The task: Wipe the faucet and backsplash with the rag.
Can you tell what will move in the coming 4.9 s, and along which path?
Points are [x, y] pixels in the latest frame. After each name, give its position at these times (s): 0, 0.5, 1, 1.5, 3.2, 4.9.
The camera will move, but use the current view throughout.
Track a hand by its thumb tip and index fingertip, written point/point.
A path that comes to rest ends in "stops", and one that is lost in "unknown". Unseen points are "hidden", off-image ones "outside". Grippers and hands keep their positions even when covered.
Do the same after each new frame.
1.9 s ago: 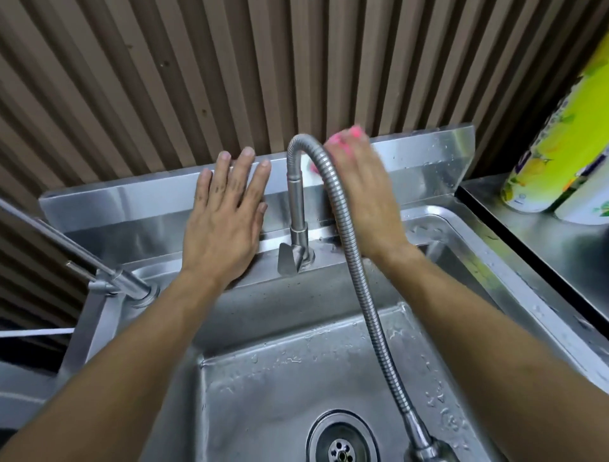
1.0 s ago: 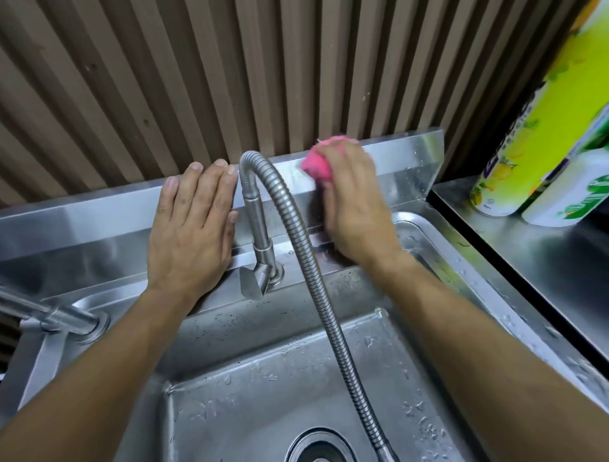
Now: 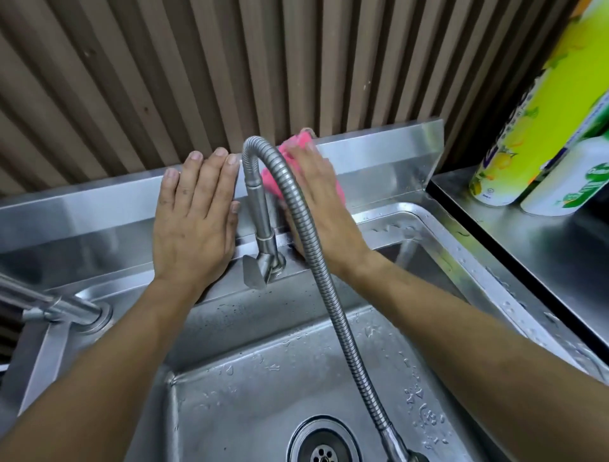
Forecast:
pink rag: [290, 160] [322, 150] [274, 202] [282, 247] [281, 189] [349, 213]
left hand: [229, 199]/[223, 152] [228, 198]/[221, 154] [227, 199]/[221, 155] [228, 200]/[221, 156] [207, 210]/[203, 162] [237, 202]/[244, 156]
right hand: [289, 193]/[281, 155] [320, 166]/[318, 135] [273, 224]/[264, 189] [285, 251]/[268, 237] [305, 215]/[277, 182] [356, 221]/[349, 213]

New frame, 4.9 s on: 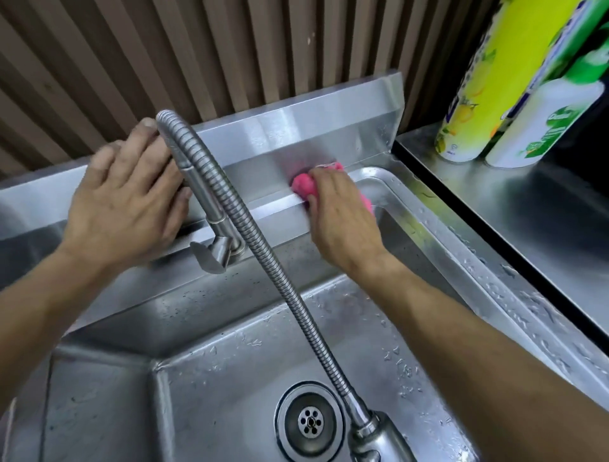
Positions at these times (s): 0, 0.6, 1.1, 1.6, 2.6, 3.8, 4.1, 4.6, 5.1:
pink rag: [309, 184] [323, 178] [334, 173] [386, 135] [369, 162] [406, 200] [414, 215] [424, 187] [426, 220]
left hand: [183, 185]/[179, 133] [289, 138]/[313, 103] [297, 146]/[339, 111] [298, 148]/[341, 109] [327, 155]/[377, 124] [394, 186]/[404, 154] [392, 189]/[403, 156] [393, 187]/[404, 154] [390, 190]/[398, 160]

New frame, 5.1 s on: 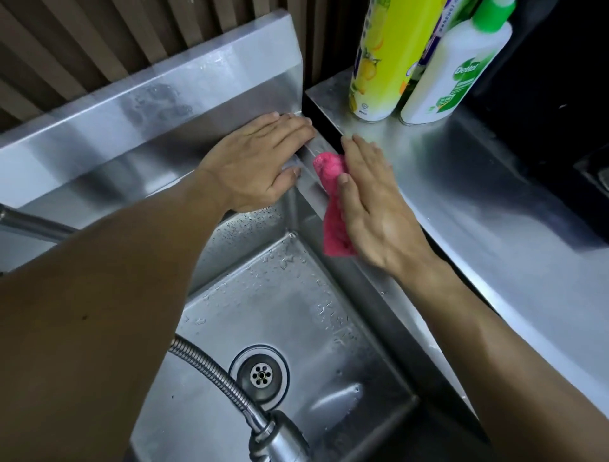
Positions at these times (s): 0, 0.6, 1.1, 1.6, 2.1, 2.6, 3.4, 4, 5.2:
pink rag: [333, 202] [324, 178] [325, 195] [316, 179] [352, 226] [351, 237] [354, 251] [375, 274] [457, 376]
left hand: [299, 166]/[307, 125] [308, 164]/[326, 127] [313, 160]/[327, 127] [312, 160]/[328, 128] [313, 160]/[327, 127] [313, 159]/[328, 127] [314, 163]/[332, 130] [356, 204]/[366, 173] [420, 304]/[443, 263]
right hand: [342, 174]/[349, 139] [336, 173]/[345, 156] [329, 186]/[336, 146] [326, 176]/[330, 147] [339, 240]/[372, 174] [340, 220]/[387, 173] [371, 268]/[371, 226] [392, 280]/[382, 241] [485, 390]/[468, 341]

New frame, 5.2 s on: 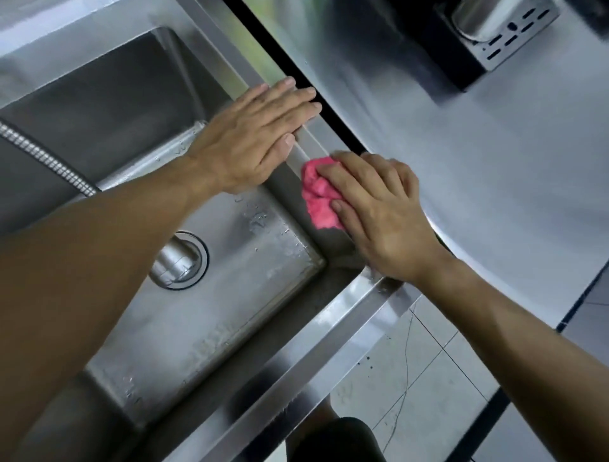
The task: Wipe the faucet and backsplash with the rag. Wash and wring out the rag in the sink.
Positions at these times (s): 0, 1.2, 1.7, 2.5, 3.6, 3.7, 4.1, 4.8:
pink rag: [322, 192] [289, 341] [374, 257] [366, 257] [190, 186] [167, 180] [119, 170] [246, 244]
left hand: [291, 134]/[313, 98] [334, 187]/[354, 149] [338, 192]/[354, 150] [338, 208]/[352, 165] outside outside outside [154, 312]/[154, 299]
right hand: [341, 198]/[331, 162] [282, 370]/[292, 323] [389, 267]/[395, 233] [380, 270]/[385, 232] [136, 148]/[147, 175] [112, 147]/[140, 176] [75, 146]/[61, 134] [206, 223]/[193, 221]

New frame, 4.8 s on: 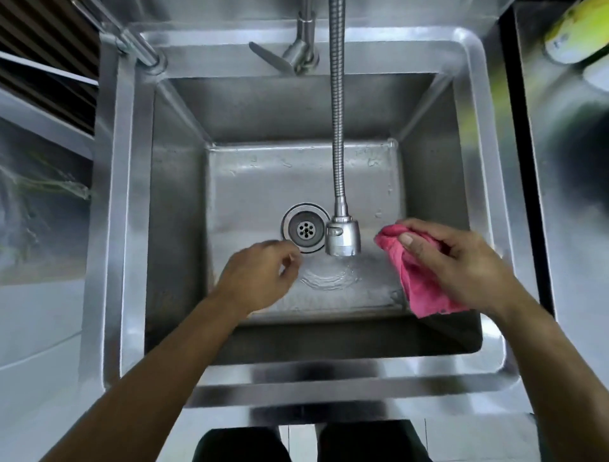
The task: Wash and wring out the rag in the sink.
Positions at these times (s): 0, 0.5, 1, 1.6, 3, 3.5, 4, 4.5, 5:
pink rag: [419, 273] [332, 289] [330, 275] [334, 275] [338, 271] [330, 305] [331, 295] [301, 204] [306, 184]
metal faucet lever handle: [271, 58] [271, 58] [271, 58] [271, 58] [271, 58] [271, 58] [271, 58] [266, 53] [283, 51]
left hand: [298, 261]/[300, 252] [319, 247]/[322, 265] [324, 250]/[325, 258] [326, 256]/[331, 256] [329, 249]/[328, 242] [331, 274]/[329, 286] [293, 222]/[301, 219] [296, 49]/[278, 67] [290, 82]/[286, 81]
right hand: [403, 240]/[387, 228] [340, 284]/[339, 262] [337, 252]/[337, 245] [345, 248]/[337, 247] [355, 243]/[342, 240] [334, 273]/[332, 278] [345, 288]/[330, 278] [327, 192]/[309, 173] [334, 174]/[323, 151]

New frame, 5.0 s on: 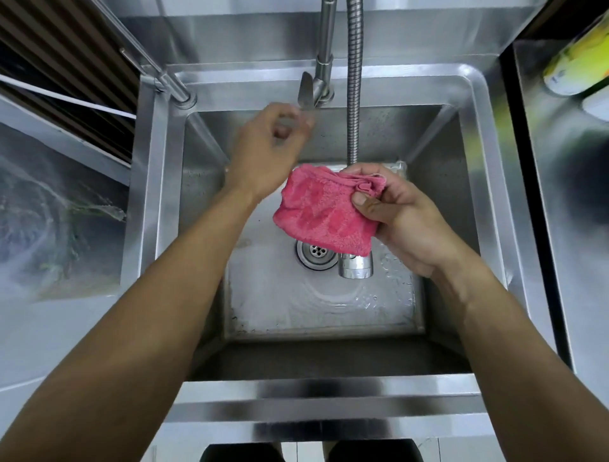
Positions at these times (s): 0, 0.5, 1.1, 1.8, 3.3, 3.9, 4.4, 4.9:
pink rag: [325, 210] [328, 251] [320, 266] [345, 252] [331, 249] [318, 240] [308, 242] [315, 237]
left hand: [311, 118]/[306, 116] [312, 241]/[314, 224] [312, 271]/[328, 278] [327, 233]/[348, 214] [298, 209]/[305, 209] [297, 251]/[290, 255] [282, 279]/[283, 256] [313, 273]/[311, 262]
right hand: [351, 200]/[342, 180] [354, 230]/[342, 219] [358, 256]/[331, 248] [353, 276]/[327, 260] [314, 284]/[313, 265] [334, 241]/[331, 240] [329, 240]/[325, 237] [319, 255]/[328, 226]

